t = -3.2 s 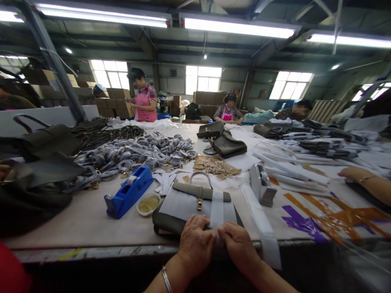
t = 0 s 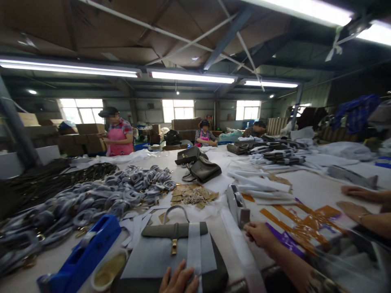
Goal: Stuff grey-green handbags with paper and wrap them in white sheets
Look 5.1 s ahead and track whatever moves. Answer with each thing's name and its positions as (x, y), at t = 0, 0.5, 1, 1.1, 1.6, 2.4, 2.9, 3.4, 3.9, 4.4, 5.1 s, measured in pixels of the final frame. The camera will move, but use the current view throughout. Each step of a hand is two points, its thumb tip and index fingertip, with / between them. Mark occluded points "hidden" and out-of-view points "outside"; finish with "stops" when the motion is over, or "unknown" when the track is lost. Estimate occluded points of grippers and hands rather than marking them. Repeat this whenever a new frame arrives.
white wrapping strip: hidden (176, 254) (171, 258) (171, 258) (179, 253) (182, 256) (186, 252) (190, 249) (179, 254) (173, 257) (172, 260)
right hand: (243, 227)/(244, 232) outside/(194, 264) (206, 267)/(198, 241) (201, 254)/(194, 237) (203, 272)/(191, 272) (229, 202)/(226, 201) (244, 201)/(244, 207) (236, 226)/(232, 221) (211, 291)/(195, 267) (208, 290)/(198, 261) (197, 260)/(191, 247)

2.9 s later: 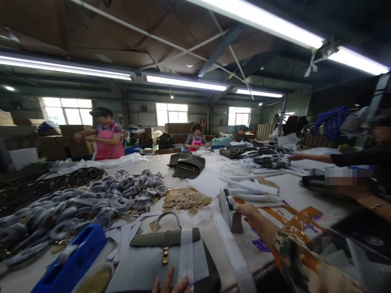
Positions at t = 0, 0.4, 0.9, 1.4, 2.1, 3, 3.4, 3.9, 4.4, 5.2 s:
grey-green handbag with gold clasp: (164, 265) (164, 265) (164, 265) (164, 265) (164, 265) (165, 274) (172, 269) (187, 258) stops
white wrapping strip: (186, 260) (186, 258) (186, 258) (185, 260) (185, 261) (197, 256) stops
right hand: (237, 206)/(236, 212) (229, 232)/(225, 227) outside/(187, 278) outside/(191, 271) (189, 271)/(183, 257) outside/(187, 291) (219, 291)/(198, 271) outside/(154, 292) outside/(160, 291) outside

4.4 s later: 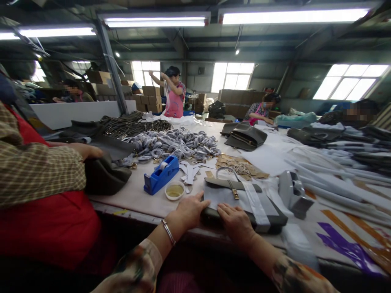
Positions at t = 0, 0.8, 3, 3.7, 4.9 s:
white wrapping strip: hidden hidden (293, 236) (300, 238) (251, 251)
left hand: (201, 216)/(212, 201) (214, 219)/(218, 210) (206, 210)/(215, 206) (206, 210)/(216, 206) (211, 212)/(219, 206)
right hand: (223, 214)/(216, 208) (228, 230)/(217, 209) (306, 247)/(300, 249) (313, 243)/(306, 244) (256, 253)/(253, 254)

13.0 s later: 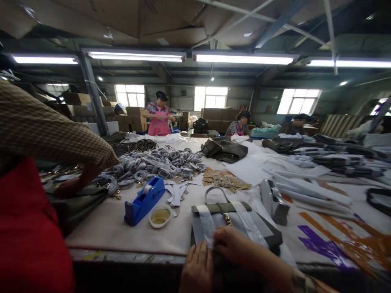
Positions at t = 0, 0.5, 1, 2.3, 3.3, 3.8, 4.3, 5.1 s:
white wrapping strip: (207, 227) (211, 228) (212, 221) (211, 228) stops
left hand: (207, 264)/(211, 251) (208, 258)/(215, 243) (205, 243)/(216, 232) (203, 253)/(213, 243) (206, 254)/(218, 244) (205, 253)/(216, 244) (210, 258)/(219, 246) (210, 258)/(219, 248)
right hand: (219, 249)/(215, 250) (225, 259)/(223, 258) outside/(221, 285) unknown

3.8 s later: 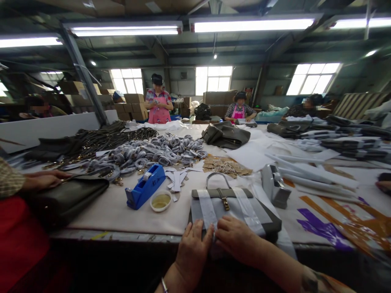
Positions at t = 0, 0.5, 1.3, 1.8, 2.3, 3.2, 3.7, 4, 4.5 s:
left hand: (202, 235)/(213, 227) (206, 239)/(215, 229) (206, 240)/(215, 231) (210, 244)/(215, 233) (210, 246)/(216, 236) (211, 253)/(218, 243) stops
right hand: (217, 240)/(218, 241) (218, 242)/(215, 243) (231, 247)/(218, 235) (227, 245)/(218, 236) (222, 242)/(219, 240) (240, 262)/(224, 250) (219, 259)/(220, 265) (223, 269)/(234, 282) (229, 254)/(236, 267)

